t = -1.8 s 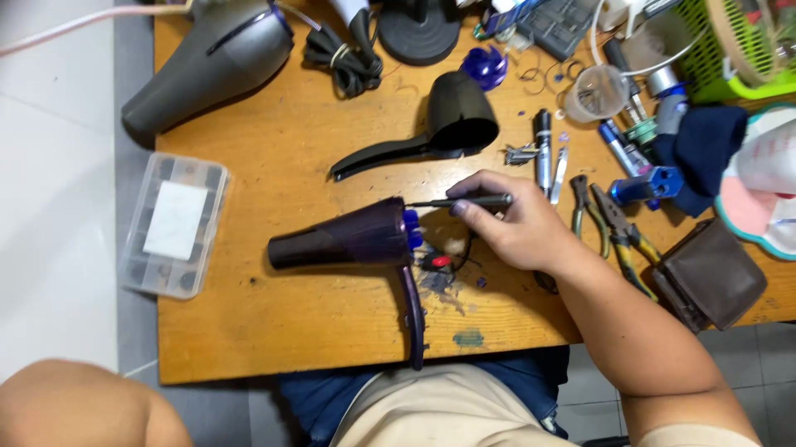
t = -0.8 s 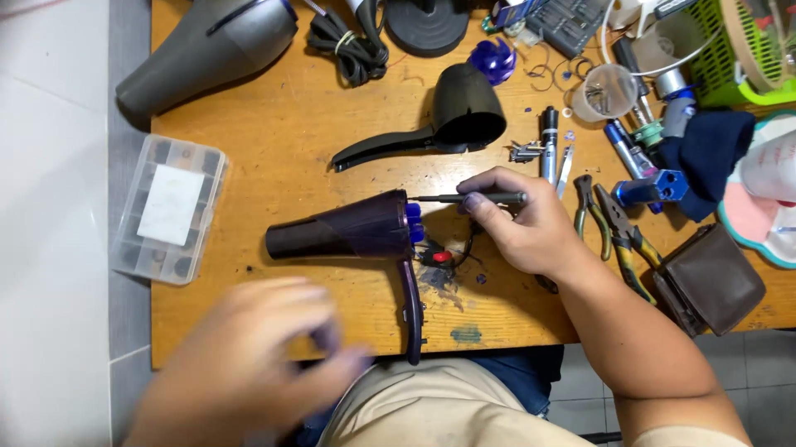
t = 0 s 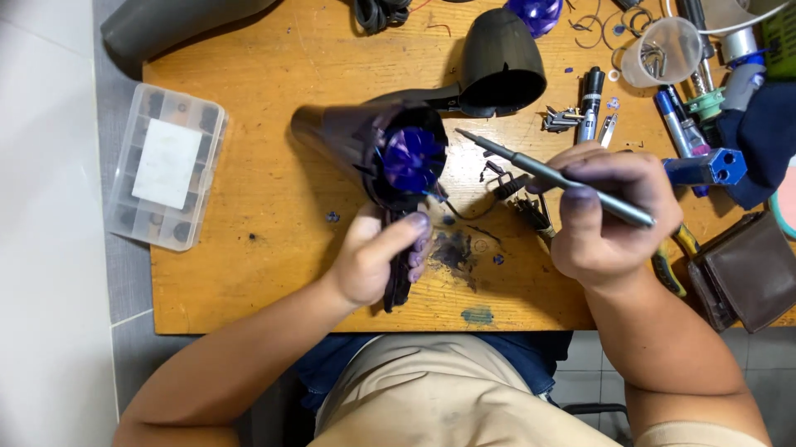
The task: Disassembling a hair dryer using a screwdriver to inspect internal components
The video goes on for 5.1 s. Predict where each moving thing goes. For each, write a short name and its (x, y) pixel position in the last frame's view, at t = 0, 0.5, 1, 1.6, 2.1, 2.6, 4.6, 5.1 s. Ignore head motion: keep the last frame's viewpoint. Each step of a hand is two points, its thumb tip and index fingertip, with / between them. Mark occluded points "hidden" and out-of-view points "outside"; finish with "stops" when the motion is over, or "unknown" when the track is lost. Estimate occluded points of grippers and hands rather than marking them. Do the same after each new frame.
purple hair dryer body with blue fan: (373, 147) (380, 148) (383, 159) (366, 144) (354, 140) (351, 140) hidden (317, 128)
gray precision screwdriver: (553, 178) (528, 217) (516, 212) (506, 174) (494, 159) (492, 155) (490, 154) (481, 150)
left hand: (424, 222)/(429, 235) (391, 214)/(414, 252) (414, 238)/(427, 253) (405, 210)/(416, 241) (404, 211)/(409, 239) (402, 203)/(403, 237) unknown
right hand: (580, 187)/(577, 174) (531, 239)/(539, 216) (509, 232)/(521, 210) (536, 179)/(559, 212) (531, 164)/(524, 178) (515, 166)/(520, 152) (500, 166)/(506, 163) (498, 160)/(501, 157)

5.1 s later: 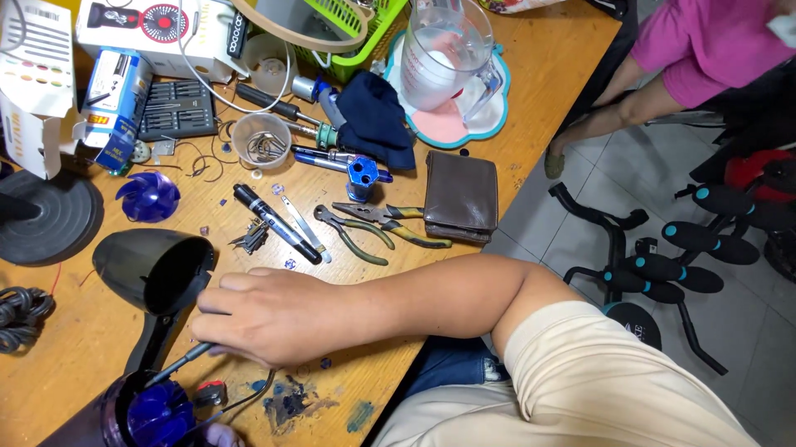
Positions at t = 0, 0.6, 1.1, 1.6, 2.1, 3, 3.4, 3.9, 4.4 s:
purple hair dryer body with blue fan: (106, 422) (109, 446) (103, 446) (114, 436) (114, 433) (119, 429) (120, 425) (112, 427) (92, 435)
gray precision screwdriver: (193, 355) (199, 358) (226, 345) (226, 342) (222, 342) (220, 344) (217, 344) (218, 343) (225, 323)
left hand: (25, 430)/(72, 423) outside/(241, 429) outside (203, 444)/(208, 394) (204, 442)/(206, 389) (217, 437)/(237, 428) (205, 441)/(242, 439) (189, 445)/(236, 446) outside
right hand: (216, 344)/(221, 334) (226, 348)/(223, 335) (245, 342)/(244, 326) (234, 347)/(227, 328) (233, 348)/(217, 327) (240, 342)/(223, 329) (230, 347)/(223, 328) (229, 344)/(220, 326) (248, 322)/(228, 307)

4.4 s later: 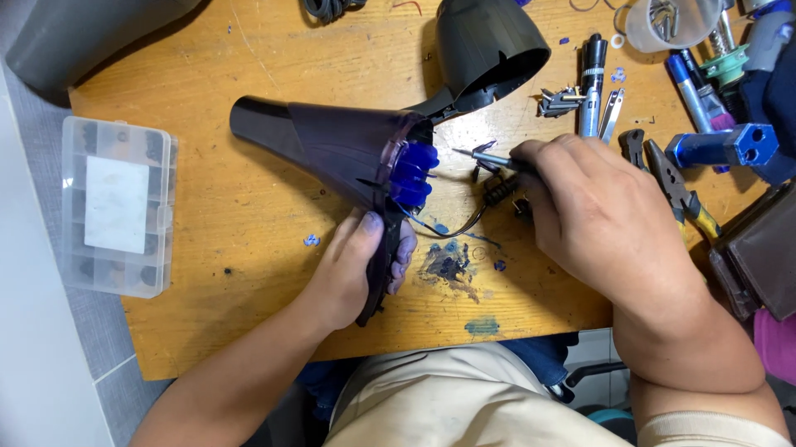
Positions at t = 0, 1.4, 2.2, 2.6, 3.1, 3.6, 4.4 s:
gray precision screwdriver: (507, 163) (491, 171) (498, 171) (499, 174) (511, 173) (554, 155) (568, 179)
left hand: (379, 215)/(404, 254) (374, 232)/(411, 251) (389, 233)/(410, 256) (413, 249)/(438, 218) (422, 257)/(424, 232) (405, 247)/(403, 253) (352, 241)/(402, 260)
right hand: (528, 182)/(525, 152) (506, 191)/(491, 164) (496, 193)/(509, 156) (491, 194)/(494, 155) (505, 193)/(520, 167) (548, 179)/(557, 150) (521, 167)/(519, 154)

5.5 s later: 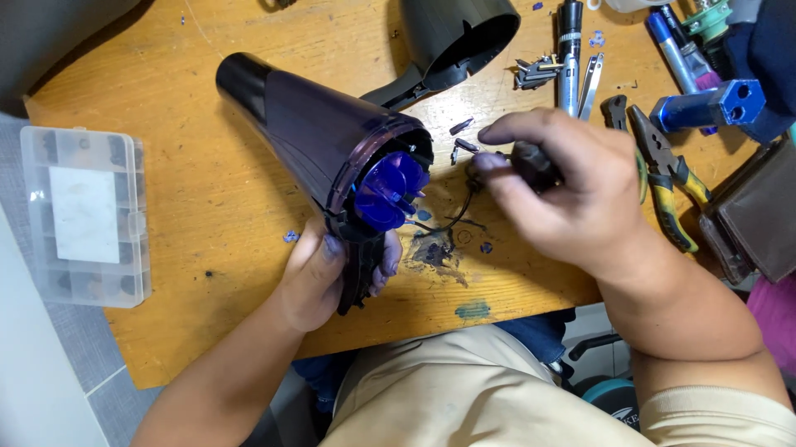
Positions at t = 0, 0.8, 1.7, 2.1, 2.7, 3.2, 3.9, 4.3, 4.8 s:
purple hair dryer body with blue fan: (330, 143) (317, 147) (316, 151) (321, 153) (333, 177) (361, 184) (338, 147) (323, 104) (325, 133)
gray precision screwdriver: (529, 159) (549, 175) (564, 177) stops
silver metal tweezers: (591, 87) (591, 87) (494, 157) (455, 186) hidden hidden (558, 157) (566, 157) (550, 150)
brown leather wallet: (752, 214) (752, 214) (752, 214) (752, 214) (752, 214) (752, 214) (752, 214) (752, 214) (729, 193)
left hand: (337, 242)/(387, 236) (374, 256)/(397, 231) (338, 259)/(378, 218) (352, 274)/(397, 246) (392, 285)/(411, 237) (416, 290)/(432, 258) (385, 237)/(398, 255) (374, 198)/(379, 220) (370, 214)/(347, 219)
right hand: (488, 168)/(489, 146) (550, 198)/(571, 180) (593, 142)/(590, 109) (466, 210)/(476, 182) (473, 210)/(479, 197) (503, 224)/(500, 210) (556, 168)/(571, 153) (618, 183)/(646, 158) (720, 263)/(781, 194)

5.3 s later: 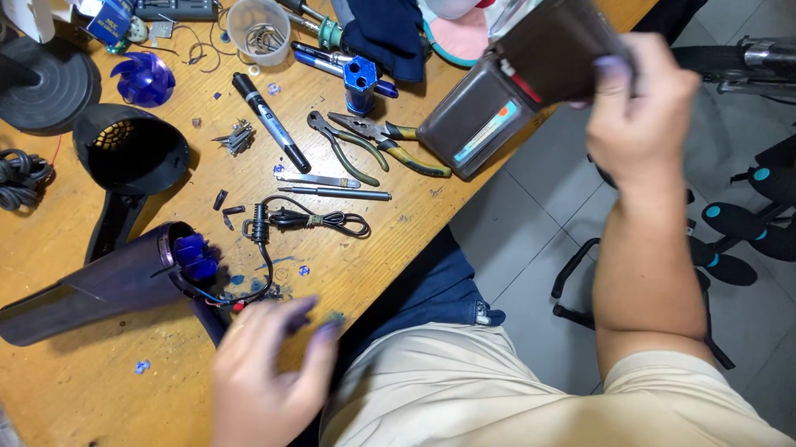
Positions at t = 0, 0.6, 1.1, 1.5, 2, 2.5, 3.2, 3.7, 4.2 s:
brown leather wallet: (522, 81) (440, 189) (404, 194) (404, 191) (404, 192) (404, 191) (390, 193) (406, 198) (381, 210)
left hand: (329, 327)/(318, 304) (465, 230)/(397, 128) (385, 220)/(371, 154) (395, 212)/(355, 149) (393, 215)/(354, 150) (392, 214)/(352, 151) (387, 210)/(360, 157) (347, 193)/(358, 151) (335, 194)/(357, 166)
right hand: (606, 56)/(602, 53) (476, 177)/(484, 90) (442, 187)/(428, 187) (419, 202)/(424, 188) (406, 223)/(402, 203) (411, 219)/(394, 200) (565, 86)/(559, 106) unknown

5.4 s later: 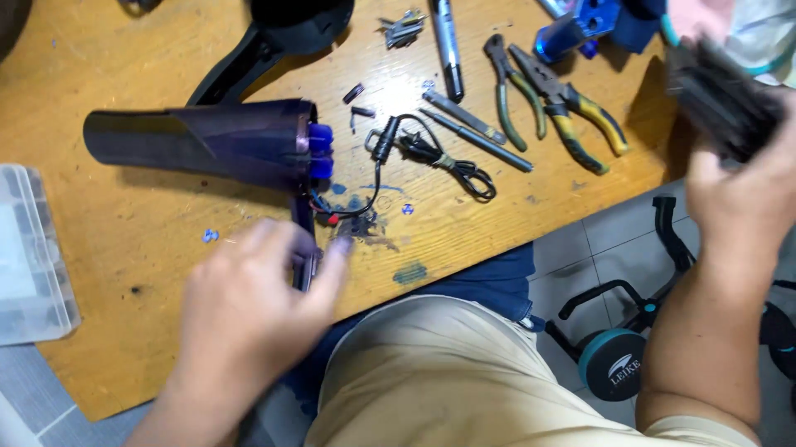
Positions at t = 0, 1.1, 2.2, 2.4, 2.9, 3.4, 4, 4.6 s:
purple hair dryer body with blue fan: (230, 143) (190, 123) (182, 110) (184, 110) (180, 119) (167, 118) (209, 175) (174, 160)
gray precision screwdriver: (479, 140) (446, 110) (367, 119) (367, 118) (373, 122) (368, 122) (384, 122) (397, 109)
brown leather wallet: (724, 99) hidden hidden hidden hidden hidden (600, 102) (600, 102)
left hand: (346, 249)/(311, 264) (225, 210)/(282, 207) (232, 201)/(276, 217) (235, 202)/(275, 212) (258, 206)/(279, 215) (265, 206)/(287, 208) (291, 230)/(283, 213) (283, 229)/(268, 217)
right hand: (712, 137)/(765, 93) (493, 109)/(472, 91) (403, 122)/(392, 98) (403, 121)/(390, 97) (400, 131)/(390, 97) (383, 135)/(378, 102) (373, 135)/(358, 113) (400, 126)/(397, 107)

